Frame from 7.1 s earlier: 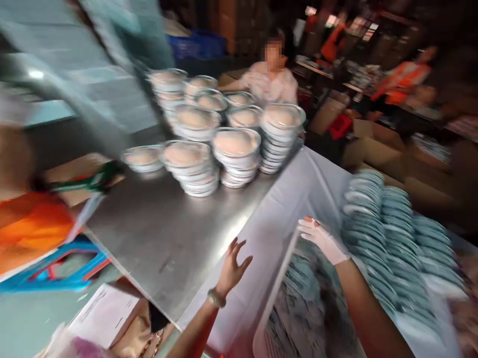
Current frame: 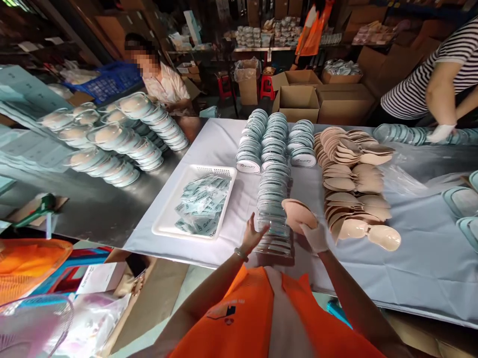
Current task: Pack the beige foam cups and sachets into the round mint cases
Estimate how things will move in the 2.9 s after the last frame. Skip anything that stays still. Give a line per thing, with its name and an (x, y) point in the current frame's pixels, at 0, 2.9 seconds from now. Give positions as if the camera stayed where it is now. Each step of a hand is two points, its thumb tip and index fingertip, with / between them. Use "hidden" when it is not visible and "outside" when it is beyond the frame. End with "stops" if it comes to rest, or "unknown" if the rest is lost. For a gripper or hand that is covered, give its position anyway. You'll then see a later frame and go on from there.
beige foam cup pair: (370, 234) (275, 241)
left hand: (270, 225)/(255, 213) (271, 239)/(271, 224)

